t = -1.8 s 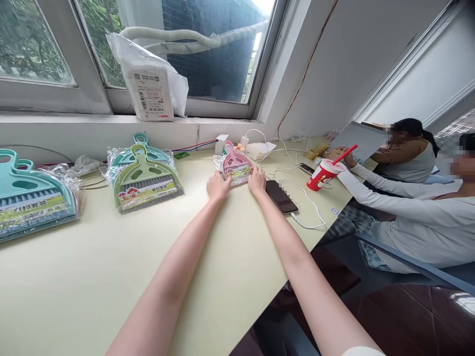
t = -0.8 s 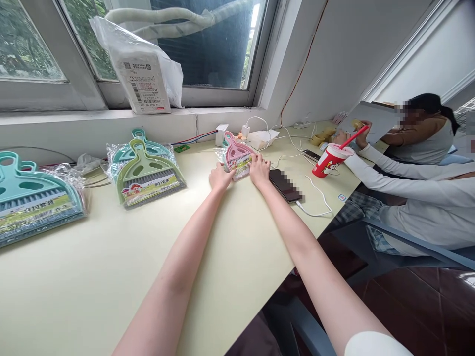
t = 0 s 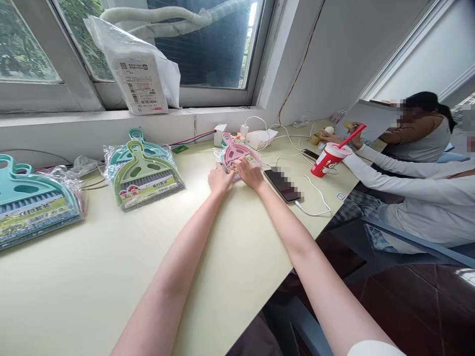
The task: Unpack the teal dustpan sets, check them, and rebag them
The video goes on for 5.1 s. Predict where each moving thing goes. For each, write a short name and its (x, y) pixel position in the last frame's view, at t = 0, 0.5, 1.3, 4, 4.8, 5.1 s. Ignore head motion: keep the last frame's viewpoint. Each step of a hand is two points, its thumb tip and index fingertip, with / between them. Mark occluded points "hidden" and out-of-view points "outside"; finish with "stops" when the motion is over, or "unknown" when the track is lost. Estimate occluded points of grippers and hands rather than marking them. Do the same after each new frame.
pink dustpan set in bag: (239, 155) (244, 157) (248, 172) stops
teal dustpan: (22, 204) (22, 204) (22, 204) (115, 197) (126, 198) (127, 197)
small teal brush: (22, 201) (22, 201) (22, 201) (115, 195) (125, 198) (127, 197)
colorful paper label: (28, 216) (28, 216) (28, 216) hidden (146, 231) (153, 226)
clear plastic bag: (28, 207) (28, 207) (28, 207) (101, 222) (84, 244) (53, 235)
left hand: (232, 171)/(223, 166) (227, 169)/(222, 164) (122, 230)/(121, 209) (86, 242)/(69, 236) (67, 254)/(103, 239) (16, 251)/(55, 235)
right hand: (239, 165)/(234, 163) (231, 174)/(228, 173) (221, 200)/(219, 197) (98, 276)/(107, 267) (143, 230)/(155, 218) (147, 230)/(160, 218)

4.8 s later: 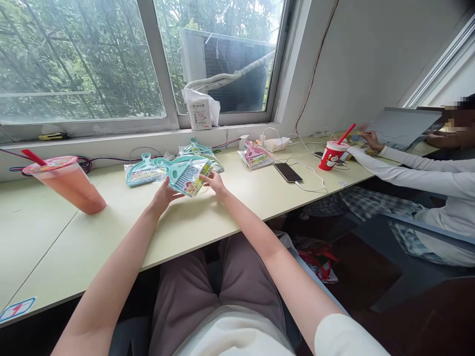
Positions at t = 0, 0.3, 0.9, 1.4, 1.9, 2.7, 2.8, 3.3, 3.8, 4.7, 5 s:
teal dustpan: (186, 173) (185, 174) (198, 165) (187, 174) (174, 170) (190, 174) (190, 173) (184, 176) (180, 192) (193, 200) (200, 204)
small teal brush: (185, 173) (185, 174) (198, 165) (187, 174) (175, 173) (193, 175) (193, 174) (196, 183) (213, 187) (197, 196) (200, 202)
colorful paper label: (197, 181) (200, 181) (210, 173) (204, 179) (220, 191) (231, 185) stops
clear plastic bag: (178, 171) (166, 171) (141, 179) (131, 189) stops
left hand: (172, 175)/(180, 178) (154, 175)/(163, 175) (137, 179)/(151, 179) (183, 179)/(190, 183) (164, 175)/(165, 181) (189, 187)/(183, 182) (190, 187)/(185, 183) (174, 178)/(177, 180) (166, 182)/(163, 191) (185, 183)/(185, 185) (195, 191)/(197, 194)
right hand: (197, 176)/(202, 173) (198, 177)/(204, 174) (211, 171)/(216, 170) (201, 176)/(206, 172) (228, 172)/(228, 157) (187, 178)/(193, 175) (187, 178)/(194, 176) (194, 173)/(199, 174) (210, 171)/(216, 178) (200, 181)/(203, 179) (197, 185)/(198, 180)

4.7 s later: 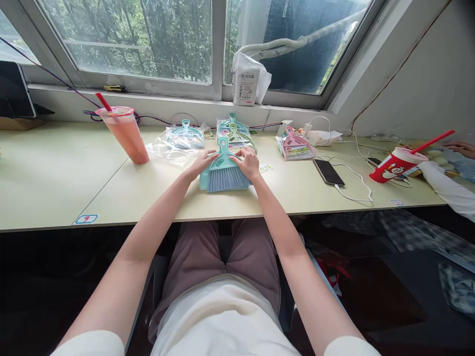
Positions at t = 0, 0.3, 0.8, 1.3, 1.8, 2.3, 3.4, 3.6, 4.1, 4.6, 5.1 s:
teal dustpan: (221, 173) (227, 179) (224, 179) (222, 157) (218, 156) (225, 158) (230, 150) (229, 150) (226, 158) (223, 160) (224, 154)
small teal brush: (225, 170) (227, 177) (225, 177) (222, 158) (219, 157) (225, 157) (230, 149) (228, 149) (225, 157) (222, 159) (223, 153)
colorful paper label: (266, 167) (266, 167) (266, 167) (255, 170) (244, 162) (229, 164) (235, 156) (233, 155) (231, 162) (228, 165) (227, 159)
clear plastic bag: (171, 149) (171, 149) (171, 149) (171, 149) (171, 149) (171, 149) (170, 150) (177, 158) (177, 159) (171, 164) (186, 139)
left hand: (218, 155)/(217, 157) (227, 165)/(227, 168) (228, 165)/(224, 167) (217, 156)/(215, 156) (216, 156)/(212, 153) (224, 160)/(223, 156) (196, 161)/(199, 158) (193, 158)/(195, 157) (197, 166)/(202, 163) (186, 161)/(191, 157) (200, 151)/(206, 139)
right hand: (232, 156)/(235, 156) (229, 160)/(231, 155) (224, 161)/(227, 156) (264, 165)/(265, 159) (246, 152)/(249, 147) (240, 158)/(239, 152) (236, 157)/(239, 155) (235, 159)/(237, 156) (235, 164)/(236, 161) (232, 165)/(233, 162) (229, 161)/(233, 158)

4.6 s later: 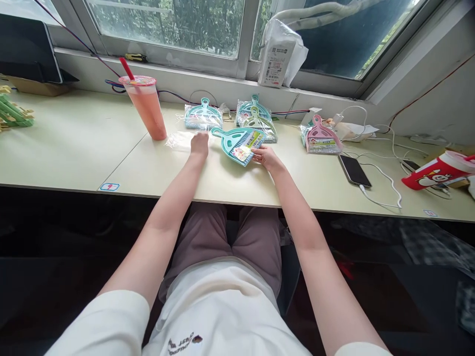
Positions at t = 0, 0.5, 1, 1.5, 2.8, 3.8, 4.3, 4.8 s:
teal dustpan: (240, 143) (243, 136) (245, 130) (252, 125) (247, 126) (251, 132) (260, 126) (264, 126)
small teal brush: (240, 142) (242, 135) (244, 129) (252, 123) (247, 124) (250, 130) (260, 124) (264, 124)
colorful paper label: (247, 148) (248, 142) (252, 137) (260, 133) (253, 136) (258, 138) (266, 135) (270, 133)
clear plastic bag: (189, 141) (207, 115) (208, 93) (229, 90) (244, 114) (249, 117) (259, 117) (264, 118)
left hand: (202, 140)/(208, 137) (219, 131)/(226, 118) (211, 106)/(206, 102) (227, 138)/(225, 109) (238, 141)/(239, 130) (246, 147)/(243, 136) (253, 146)/(245, 135) (255, 132)/(253, 133)
right hand: (250, 150)/(251, 147) (248, 144)/(253, 142) (249, 142)/(254, 140) (254, 137)/(260, 139) (252, 140)/(256, 139) (255, 136)/(258, 134) (264, 134)/(267, 132) (265, 134)/(268, 135)

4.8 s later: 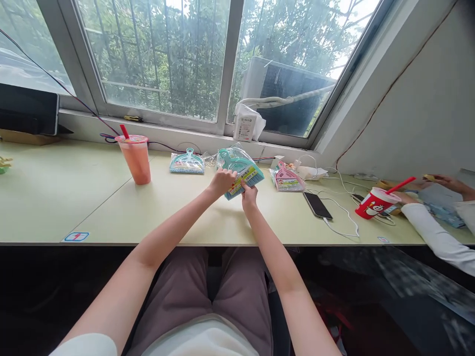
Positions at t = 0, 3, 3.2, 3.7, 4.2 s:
teal dustpan: (240, 172) (242, 188) (247, 187) (254, 187) (258, 188)
small teal brush: (240, 171) (242, 187) (247, 186) (254, 186) (258, 187)
colorful paper label: (243, 179) (241, 193) (247, 194) (256, 195) (258, 197)
clear plastic bag: (237, 168) (241, 188) (246, 187) (253, 188) (258, 189)
right hand: (241, 179)/(244, 179) (261, 199)/(256, 199) (266, 194)/(261, 195) (273, 193)/(268, 190) (274, 198)/(273, 194)

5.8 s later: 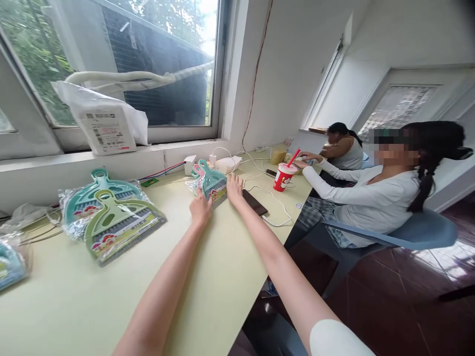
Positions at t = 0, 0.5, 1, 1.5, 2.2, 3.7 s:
teal dustpan: (213, 183) (208, 183) (207, 181) (208, 182) (210, 182) (220, 194)
small teal brush: (213, 182) (208, 182) (207, 180) (208, 181) (210, 181) (220, 192)
colorful paper label: (217, 193) (213, 193) (213, 189) (214, 190) (213, 191) (227, 200)
clear plastic bag: (212, 184) (207, 184) (207, 182) (208, 183) (209, 183) (219, 195)
left hand: (212, 197)/(202, 191) (208, 194)/(199, 190) (215, 203)/(219, 204) (211, 203)/(213, 197) (210, 201)/(210, 201) (161, 237)/(147, 222)
right hand: (230, 185)/(226, 177) (219, 187)/(214, 174) (227, 183)/(223, 175) (230, 176)/(225, 177) (225, 173)/(222, 175) (197, 223)/(196, 224)

